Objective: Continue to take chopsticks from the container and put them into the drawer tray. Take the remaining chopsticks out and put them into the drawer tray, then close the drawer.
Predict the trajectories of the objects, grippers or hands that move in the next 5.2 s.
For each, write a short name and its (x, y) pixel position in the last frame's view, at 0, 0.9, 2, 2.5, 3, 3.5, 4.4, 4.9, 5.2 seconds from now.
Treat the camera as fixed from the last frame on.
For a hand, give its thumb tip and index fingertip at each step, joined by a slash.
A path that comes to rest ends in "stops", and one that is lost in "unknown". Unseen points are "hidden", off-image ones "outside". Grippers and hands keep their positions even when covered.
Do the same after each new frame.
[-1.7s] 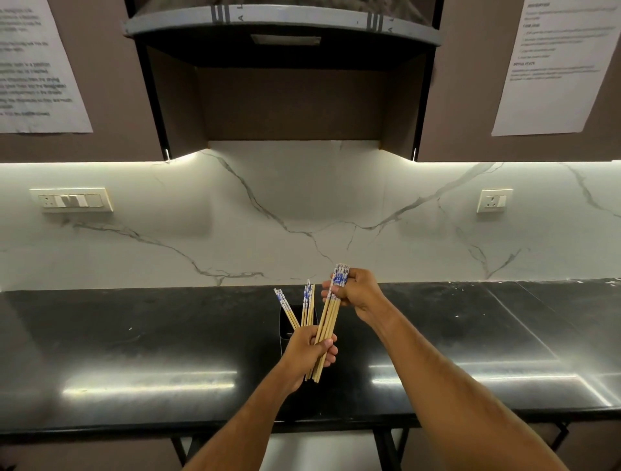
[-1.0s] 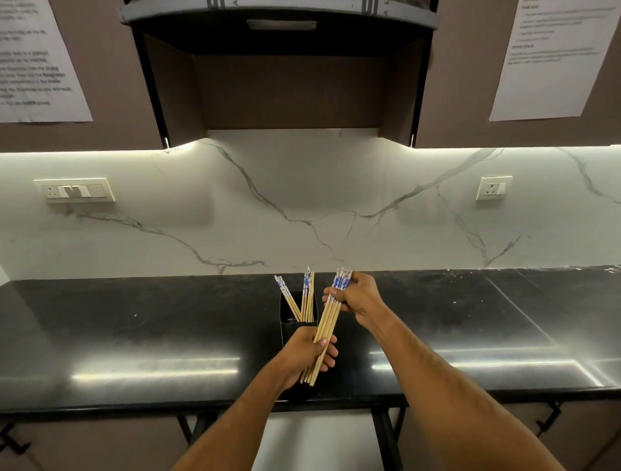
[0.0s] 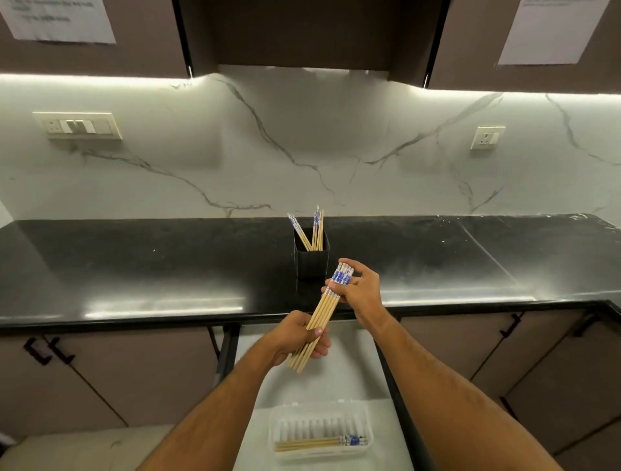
bunch of wooden chopsticks with blue-white tops: (322, 314) (325, 394) (321, 428) stops
left hand: (319, 330)/(326, 333) (308, 399)/(308, 401) (304, 427)/(310, 426) (300, 430)/(307, 418) (297, 432)/(303, 415) (301, 430)/(303, 410) (307, 422)/(304, 419) (307, 360)/(296, 335) (308, 306)/(296, 281)
right hand: (331, 285)/(340, 264) (339, 396)/(330, 373) (341, 426)/(334, 425) (339, 427)/(334, 417) (339, 432)/(335, 421) (343, 429)/(338, 419) (344, 429)/(339, 416) (341, 369)/(347, 337) (344, 314)/(355, 284)

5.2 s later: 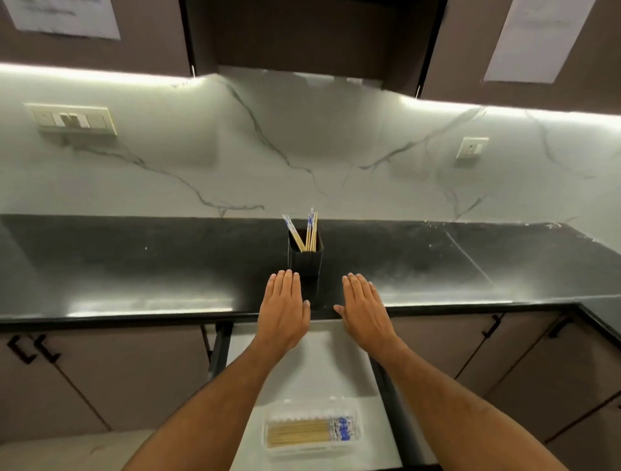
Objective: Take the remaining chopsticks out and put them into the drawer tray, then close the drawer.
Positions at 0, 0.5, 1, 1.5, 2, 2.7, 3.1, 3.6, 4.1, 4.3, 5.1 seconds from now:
bunch of wooden chopsticks with blue-white tops: (295, 234) (295, 234) (295, 234) (295, 234) (297, 234) (299, 234) hidden hidden hidden hidden (301, 249)
left hand: (305, 301)/(293, 277) (314, 231)/(305, 211) (316, 224)/(307, 210) (300, 228)/(292, 218) (290, 224)/(290, 225) (293, 221)/(295, 223) (300, 223)/(298, 220) (300, 221)/(300, 219) (297, 224)/(300, 225) (298, 224)/(300, 226) (302, 214)/(301, 210)
right hand: (339, 309)/(349, 281) (341, 235)/(354, 211) (331, 223)/(340, 205) (314, 222)/(319, 214) (311, 223)/(314, 220) (311, 221)/(311, 222) (304, 221)/(305, 223) (305, 222)/(304, 223) (301, 226)/(302, 225) (303, 226)/(304, 224) (309, 211)/(306, 210)

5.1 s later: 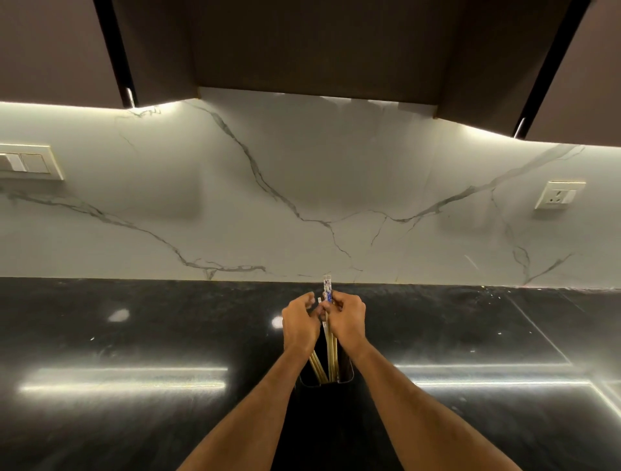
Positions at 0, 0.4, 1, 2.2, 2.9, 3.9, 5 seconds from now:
bunch of wooden chopsticks with blue-white tops: (330, 328) (332, 327) (350, 292) (366, 382) (348, 421) (351, 414) (372, 468)
left hand: (316, 311)/(314, 301) (335, 329)/(342, 335) (351, 287)/(360, 295) (376, 348)/(387, 353) (327, 381)/(344, 375) (359, 381)/(372, 387) (389, 435)/(401, 439)
right hand: (327, 305)/(322, 303) (329, 306)/(331, 296) (355, 252)/(373, 208) (392, 318)/(396, 305) (424, 421)/(436, 416) (394, 357)/(405, 304) (382, 376)/(391, 331)

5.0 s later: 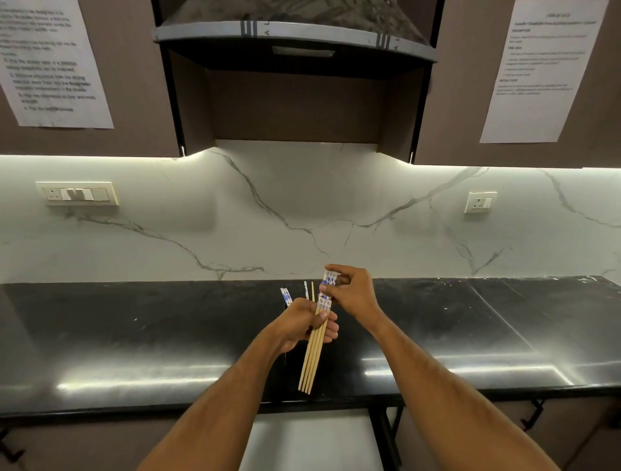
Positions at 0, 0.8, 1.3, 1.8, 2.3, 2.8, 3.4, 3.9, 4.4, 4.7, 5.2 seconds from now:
bunch of wooden chopsticks with blue-white tops: (317, 333) (299, 409) outside outside outside outside outside outside outside stops
left hand: (325, 316)/(334, 321) (301, 418)/(299, 415) outside outside outside outside outside outside outside outside/(284, 455) (282, 347)/(270, 319)
right hand: (323, 288)/(328, 267) (328, 373)/(343, 360) outside outside outside outside outside outside outside outside/(329, 449) (307, 352)/(324, 322)

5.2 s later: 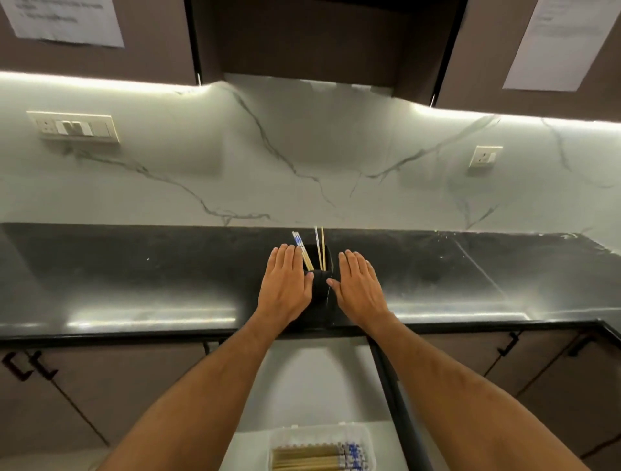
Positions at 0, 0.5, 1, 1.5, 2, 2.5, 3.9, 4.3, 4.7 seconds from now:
bunch of wooden chopsticks with blue-white tops: (304, 253) (304, 253) (304, 253) (307, 255) (312, 256) (314, 251) (315, 223) (314, 227) (316, 233)
left hand: (309, 274)/(296, 251) (308, 233)/(297, 216) (304, 241)/(295, 230) (300, 238)/(299, 242) (308, 239)/(308, 243) (314, 232)/(312, 234) (292, 202)/(290, 204) (295, 200)/(293, 202) (303, 201)/(303, 202)
right hand: (330, 281)/(345, 255) (322, 241)/(336, 220) (316, 242)/(325, 227) (315, 239)/(326, 223) (310, 243)/(309, 238) (315, 237)/(314, 233) (338, 233)/(334, 230) (334, 240)/(327, 240) (319, 249)/(315, 250)

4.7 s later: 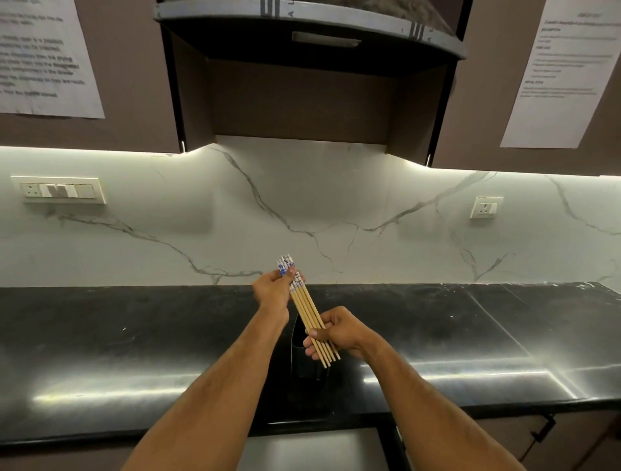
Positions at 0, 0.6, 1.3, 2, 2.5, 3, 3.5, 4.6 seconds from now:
bunch of wooden chopsticks with blue-white tops: (308, 310) (307, 299) (310, 311) (304, 371) (298, 456) outside outside outside
left hand: (293, 271)/(293, 273) (308, 279)/(309, 279) (319, 306)/(320, 306) (313, 372)/(316, 375) (289, 466)/(288, 465) outside outside outside
right hand: (312, 331)/(308, 330) (353, 319)/(319, 329) (343, 306)/(330, 313) (319, 335)/(317, 326) (327, 414)/(348, 380) outside outside outside

